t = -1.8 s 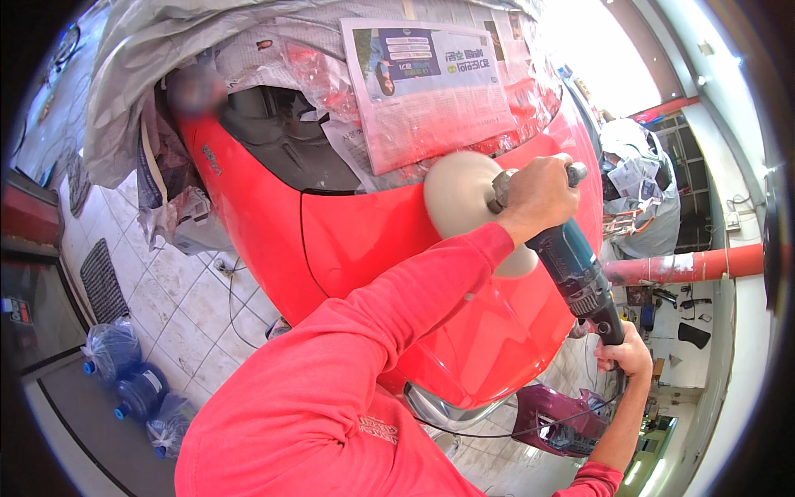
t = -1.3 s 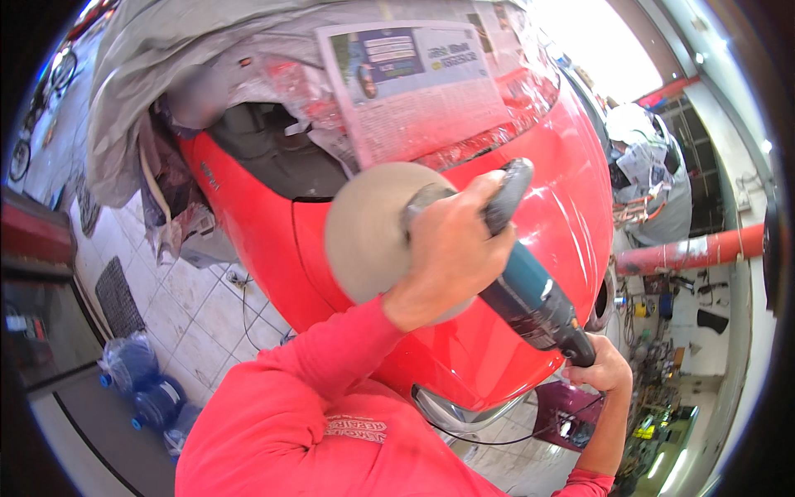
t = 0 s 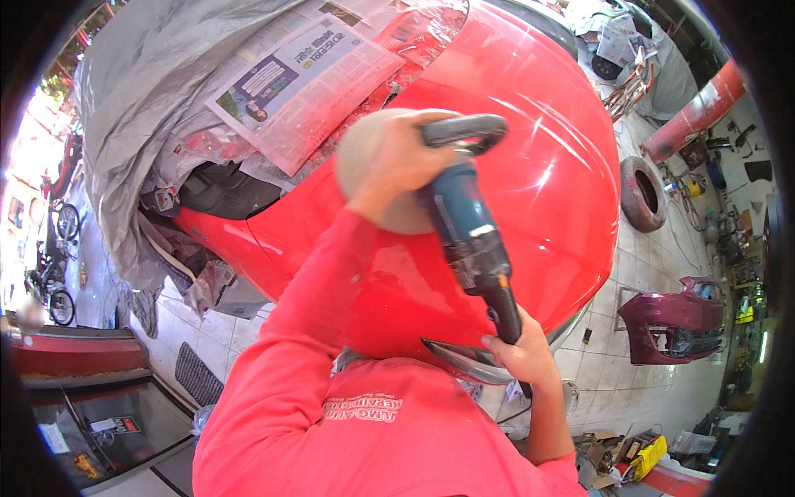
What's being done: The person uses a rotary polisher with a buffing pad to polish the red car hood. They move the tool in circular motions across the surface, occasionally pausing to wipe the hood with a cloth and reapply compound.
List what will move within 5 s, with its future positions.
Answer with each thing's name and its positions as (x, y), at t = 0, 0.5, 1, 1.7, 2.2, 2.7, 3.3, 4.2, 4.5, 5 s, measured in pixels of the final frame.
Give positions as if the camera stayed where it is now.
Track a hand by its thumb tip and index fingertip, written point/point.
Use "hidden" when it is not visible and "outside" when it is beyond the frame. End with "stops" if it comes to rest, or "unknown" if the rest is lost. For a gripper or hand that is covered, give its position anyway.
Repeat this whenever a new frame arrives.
teal rotary polisher with wool pad: (450, 199) (555, 269) (384, 201) (549, 278) (379, 302) (369, 243) (337, 253) (599, 326) (561, 301) (429, 282)
left hand: (456, 149)/(459, 116) (596, 248)/(603, 230) (377, 133)/(382, 118) (590, 245)/(589, 230) (360, 247)/(355, 216) (336, 175)/(317, 153) (332, 188)/(318, 160) (640, 299)/(635, 274) (601, 255)/(589, 228) (437, 198)/(420, 168)
right hand: (487, 342)/(492, 318) (517, 389)/(508, 357) (388, 360)/(393, 313) (529, 411)/(531, 367) (485, 429)/(481, 373) (510, 353)/(508, 322) (445, 384)/(443, 348) (590, 434)/(593, 421) (572, 423)/(575, 405) (480, 400)/(482, 374)

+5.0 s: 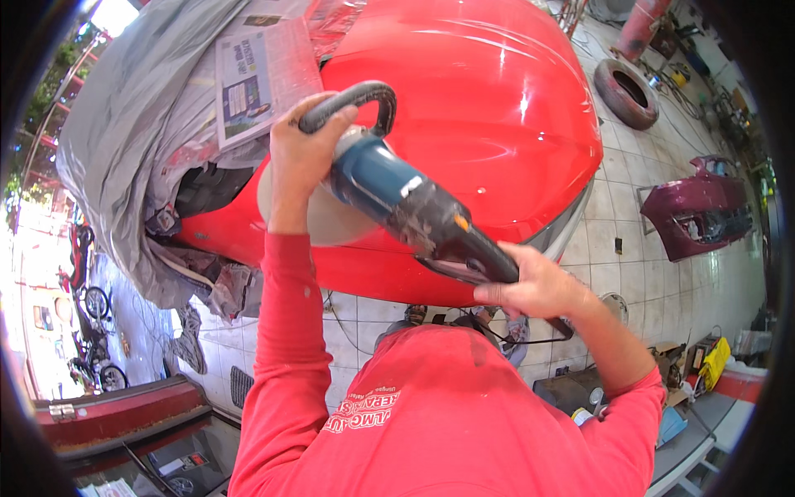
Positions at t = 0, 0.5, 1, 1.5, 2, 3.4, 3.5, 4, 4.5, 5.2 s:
teal rotary polisher with wool pad: (373, 184) (513, 230) (491, 218) (518, 237) (572, 366) (527, 457) (521, 458) (541, 469) (583, 421) (584, 404)
folded newspaper sheet with blue advert: (265, 81) (265, 81) (265, 81) (265, 81) (264, 72) (692, 325) (702, 359) (650, 419) stops
crumpled paint-stained masking paper: (205, 152) (205, 152) (205, 152) (205, 152) (205, 152) (205, 152) (205, 152) (205, 152) (205, 152) (226, 127)
left hand: (353, 111)/(337, 98) (557, 208)/(550, 173) (546, 258)/(550, 208) (543, 367)/(586, 333) (261, 125)/(244, 107) (726, 333)/(726, 327) (723, 357)/(723, 350) (518, 376)/(522, 369) (511, 306)/(516, 297) (220, 144)/(216, 142)
right hand: (476, 298)/(475, 274) (519, 347)/(526, 346) (513, 366)/(518, 339) (544, 341)/(538, 291) (522, 431)/(544, 396) (495, 457)/(499, 447) (491, 460)/(493, 450) (497, 478)/(493, 473) (551, 438)/(541, 436) (555, 438)/(543, 451)

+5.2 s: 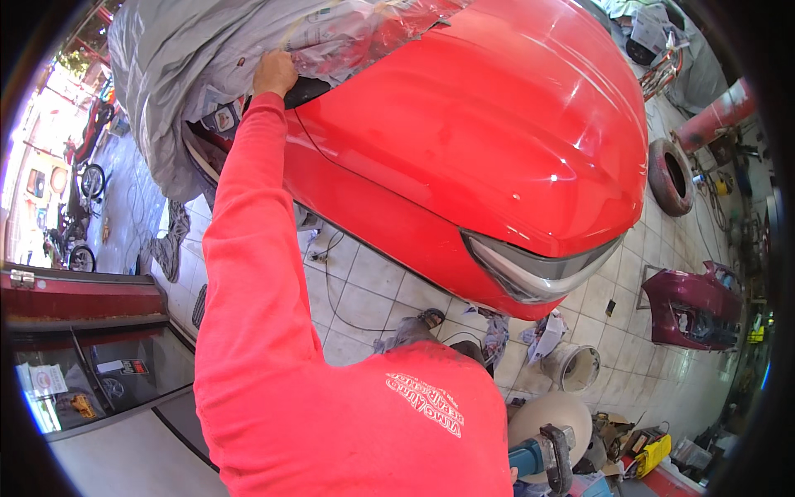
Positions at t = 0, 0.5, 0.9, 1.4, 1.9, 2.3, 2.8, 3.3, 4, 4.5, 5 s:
teal rotary polisher with wool pad: (544, 450) (547, 431) (534, 430) (498, 423) (479, 438) (451, 464) (425, 463) (421, 483) (401, 479) (416, 478) (447, 461)
crumpled paint-stained masking paper: (311, 52) (318, 48) (354, 44) (396, 40) (405, 37) (427, 18) stops
left hand: (291, 67)/(287, 63) (288, 39)/(284, 40) (349, 41)/(349, 16) (424, 29)/(440, 21) (435, 24)/(441, 20) (425, 15)/(440, 13) (450, 31)/(474, 21) (489, 335)/(500, 333) (514, 438)/(516, 437) (505, 433)/(506, 430) (531, 434)/(532, 429)
right hand: (508, 471)/(494, 480) (523, 459)/(507, 466) (515, 455)/(499, 454) (463, 449)/(453, 440) (440, 445)/(440, 436) (403, 463)/(407, 463) (397, 460)/(398, 448) (390, 474)/(392, 470) (393, 466)/(380, 467) (418, 474)/(399, 472) (473, 445)/(438, 441)

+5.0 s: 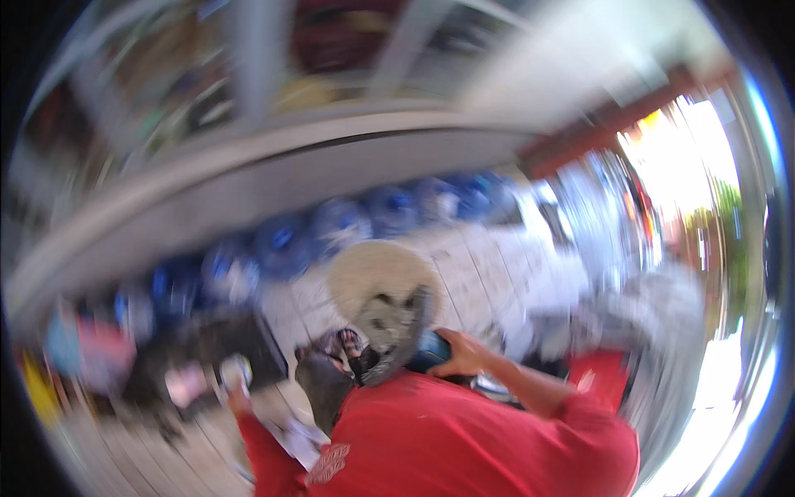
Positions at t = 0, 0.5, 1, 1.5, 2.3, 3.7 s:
teal rotary polisher with wool pad: (395, 323) (494, 388) outside outside outside outside
left hand: (238, 373)/(237, 375) (320, 301)/(311, 308) (409, 371)/(399, 368) (473, 488)/(467, 481) (575, 485)/(584, 470) outside
right hand: (430, 375)/(430, 337) (485, 433)/(479, 407) outside outside outside outside

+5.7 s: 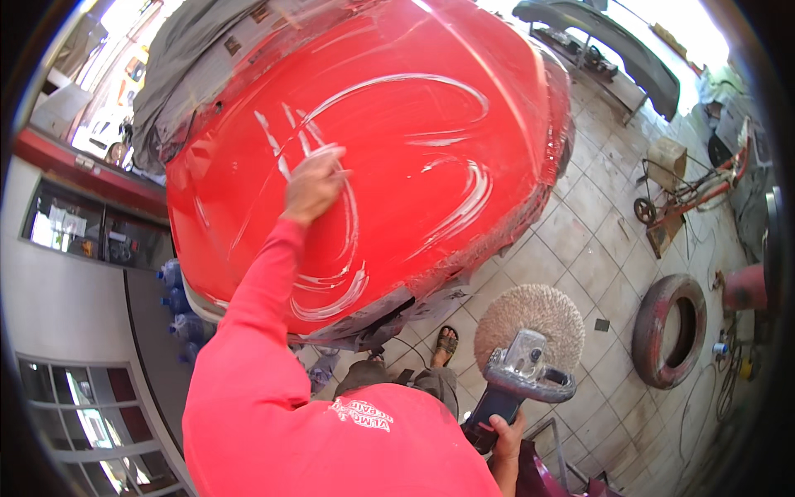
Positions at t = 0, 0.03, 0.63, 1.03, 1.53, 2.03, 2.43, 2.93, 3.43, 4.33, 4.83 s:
teal rotary polisher with wool pad: (522, 367) (524, 365) (528, 372) (523, 367) (394, 351) (266, 380) (296, 375) (381, 324) (344, 336) (344, 334) (434, 295)
left hand: (373, 170)/(367, 146) (347, 168)/(337, 148) (508, 224)/(518, 193) (392, 210)/(390, 174) (314, 314)/(324, 287) (253, 408)/(243, 394) (287, 389)/(275, 383) (400, 367)/(389, 354) (356, 379)/(347, 371) (360, 375)/(357, 357) (448, 343)/(448, 321)
right hand: (491, 418)/(497, 400) (495, 417)/(499, 398) (493, 419)/(502, 398) (493, 421)/(502, 397) (406, 424)/(407, 385) (294, 411)/(305, 379) (379, 415)/(389, 386) (415, 388)/(423, 377) (388, 392)/(397, 380) (390, 400)/(396, 382) (431, 375)/(439, 375)

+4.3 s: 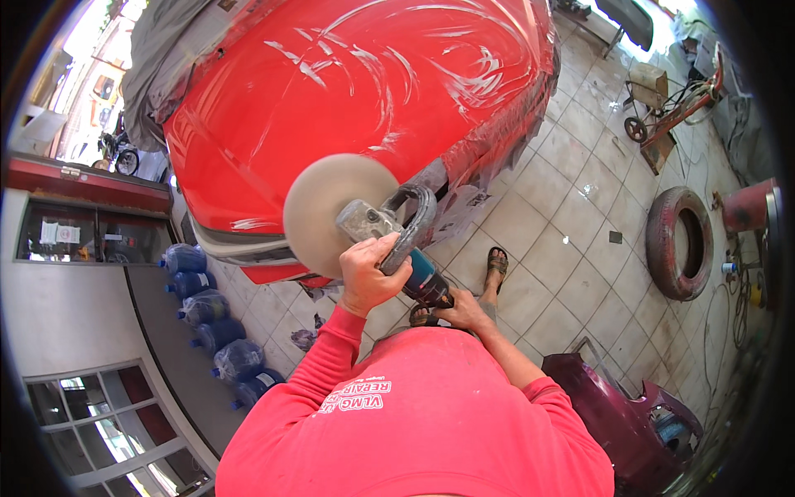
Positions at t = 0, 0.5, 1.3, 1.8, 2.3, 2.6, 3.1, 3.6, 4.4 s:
teal rotary polisher with wool pad: (379, 234) (464, 180) (472, 167) (442, 182) (449, 173) (523, 128) (501, 140) (383, 237) (542, 120)
left hand: (410, 258)/(405, 235) (494, 210)/(489, 189) (504, 184)/(505, 165) (474, 205)/(474, 186) (484, 200)/(487, 178) (562, 134)/(559, 121) (541, 159)/(534, 147) (412, 263)/(406, 242) (585, 127)/(577, 116)
right hand: (433, 315)/(436, 296) (472, 280)/(479, 280) (494, 259)/(471, 268) (475, 271)/(459, 278) (453, 275)/(459, 276) (508, 221)/(513, 235) (492, 240)/(498, 246) (439, 301)/(443, 290) (530, 211)/(534, 217)

